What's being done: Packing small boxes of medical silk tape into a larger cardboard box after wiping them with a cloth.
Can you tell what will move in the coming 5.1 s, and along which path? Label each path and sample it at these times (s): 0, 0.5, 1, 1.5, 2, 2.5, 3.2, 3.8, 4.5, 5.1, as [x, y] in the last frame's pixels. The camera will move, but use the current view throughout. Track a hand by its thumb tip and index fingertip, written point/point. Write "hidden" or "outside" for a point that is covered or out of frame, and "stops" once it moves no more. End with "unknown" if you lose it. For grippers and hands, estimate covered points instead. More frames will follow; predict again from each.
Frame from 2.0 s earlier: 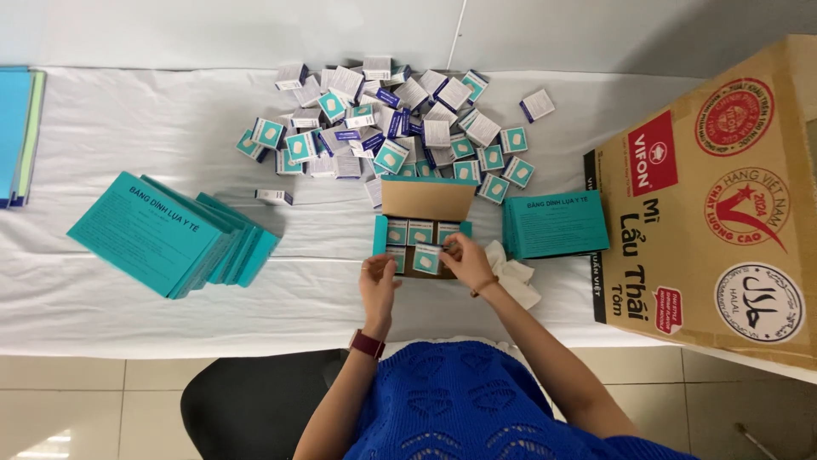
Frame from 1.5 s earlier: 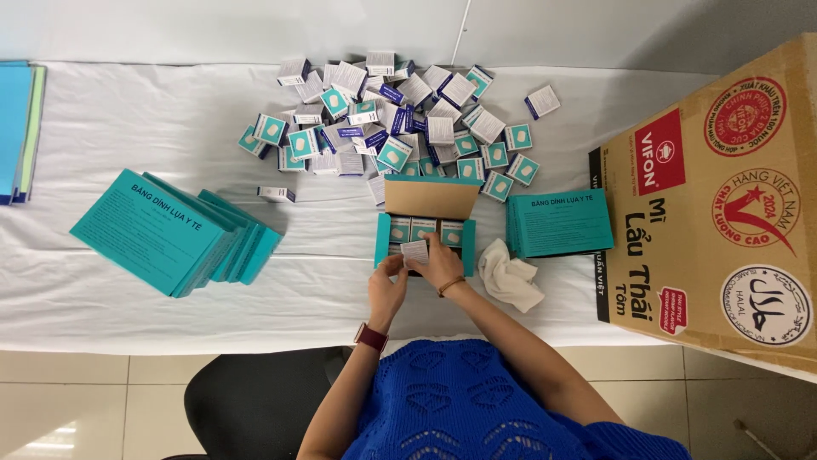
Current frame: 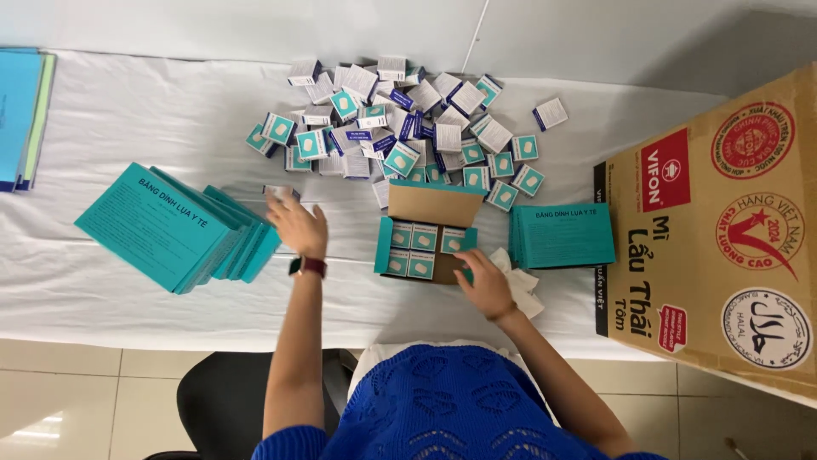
white wiping cloth: [518, 284] [500, 281] [468, 267] [498, 269] [520, 290] [511, 280] [494, 277] [480, 281] [478, 283] [469, 291]
small teal and white tape box: [281, 193] [317, 193] [462, 299] [431, 266] [447, 264] stops
small teal and white tape box: [310, 144] [310, 144] [310, 144] [310, 144] [310, 144] [310, 144] [309, 144] hidden hidden [427, 226]
left hand: [316, 208]/[285, 188] [336, 195]/[298, 174] [484, 310]/[464, 264] [426, 283]/[425, 247] [433, 275]/[441, 245] [391, 227]/[391, 215] [322, 158]/[298, 135] [484, 291]/[482, 237] [470, 303]/[471, 264] [446, 244]/[433, 212]
right hand: [457, 273]/[457, 254] [509, 299]/[512, 282] [475, 284]/[488, 261] [500, 286]/[515, 271] [462, 271]/[476, 251] [477, 275]/[484, 260] [511, 285]/[507, 280] [475, 272]/[486, 240] [475, 266]/[472, 264] [460, 287]/[476, 249]

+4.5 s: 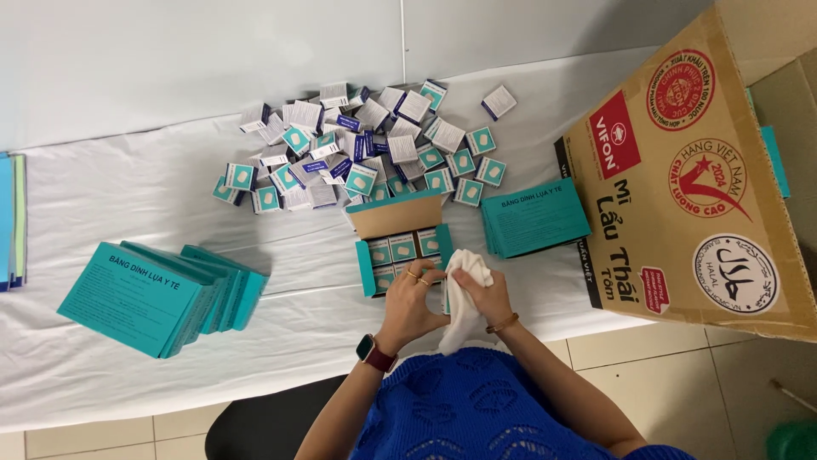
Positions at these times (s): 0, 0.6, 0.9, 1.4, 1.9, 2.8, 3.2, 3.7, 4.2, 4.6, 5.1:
white wiping cloth: [465, 289] [463, 297] [462, 296] [474, 293] [473, 275] [442, 291] [449, 290] [479, 299] [464, 298] [485, 286] [490, 289]
small teal and white tape box: [360, 180] [360, 180] [360, 180] [360, 180] [338, 197] [401, 253] [429, 278] [418, 272] [428, 269] stops
left hand: [452, 313]/[444, 276] [430, 256]/[410, 228] [425, 255]/[411, 227] [356, 179]/[338, 189] [340, 206]/[312, 189] [440, 299]/[439, 269] [423, 293]/[425, 266] [408, 288]/[410, 253] [405, 268]/[405, 248] [346, 198]/[341, 208] [355, 215]/[337, 197]
right hand: [456, 274]/[455, 272] [451, 296]/[462, 254] [448, 298]/[455, 255] [484, 273]/[479, 268] [495, 265]/[472, 260] [463, 266]/[450, 263] [459, 289]/[454, 273] [487, 307]/[481, 275] [472, 307]/[464, 271] [504, 273]/[491, 283] [515, 271]/[487, 267]

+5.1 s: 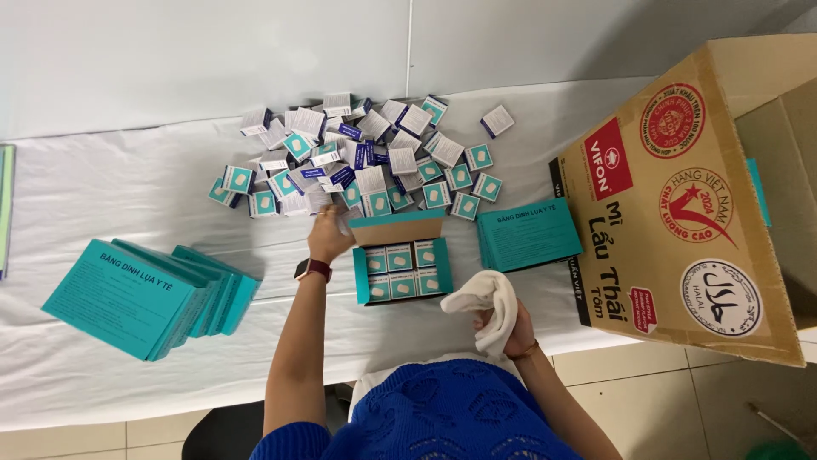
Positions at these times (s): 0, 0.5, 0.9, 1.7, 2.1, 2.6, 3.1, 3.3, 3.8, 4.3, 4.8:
white wiping cloth: [488, 305] [465, 294] [429, 304] [443, 284] [451, 275] [430, 281] [439, 305] [456, 296] [458, 307] [456, 306] [466, 299]
small teal and white tape box: [345, 222] [336, 245] [408, 293] [413, 279] [419, 281] [409, 291] [416, 306] [403, 282] [373, 260] stops
left hand: [356, 227]/[340, 208] [353, 263]/[328, 231] [428, 311]/[419, 277] [424, 299]/[397, 272] [415, 293]/[407, 276] [403, 288]/[401, 285] [419, 302]/[406, 290] [398, 274]/[388, 269] [395, 265]/[382, 269] [367, 250]/[363, 247] [323, 205]/[314, 217]
right hand: [513, 289]/[486, 284] [490, 276]/[455, 269] [421, 309]/[421, 267] [443, 291]/[426, 262] [443, 288]/[439, 259] [424, 306]/[425, 277] [433, 339]/[433, 289] [447, 315]/[451, 285] [460, 301]/[460, 291] [457, 302]/[458, 283] [488, 287]/[464, 280]

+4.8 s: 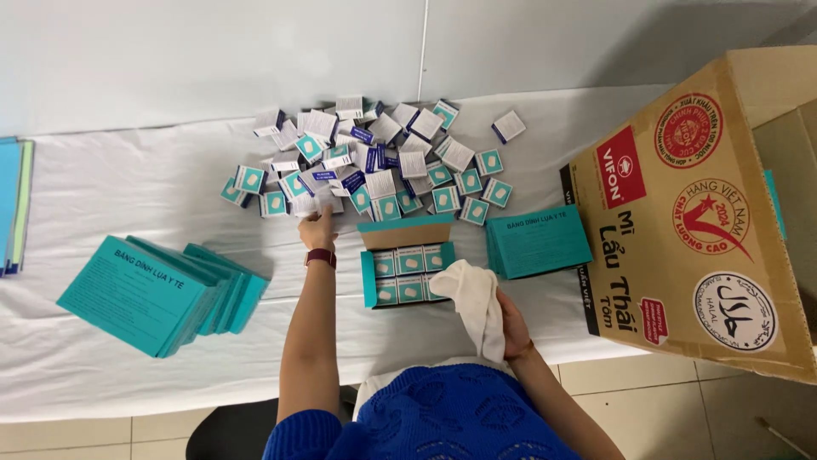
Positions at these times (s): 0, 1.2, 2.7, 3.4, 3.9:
white wiping cloth: [475, 302] [441, 296] [485, 289] [504, 307] [486, 307]
small teal and white tape box: [328, 201] [439, 288] [390, 289] stops
left hand: [330, 204]/[321, 216] [432, 318]/[432, 283] [404, 307]/[405, 276] [323, 209]/[312, 218] [315, 210]/[306, 220]
right hand: [497, 290]/[473, 283] [429, 319]/[437, 264] [508, 279]/[496, 267] [490, 289]/[490, 269] [481, 313]/[474, 289]

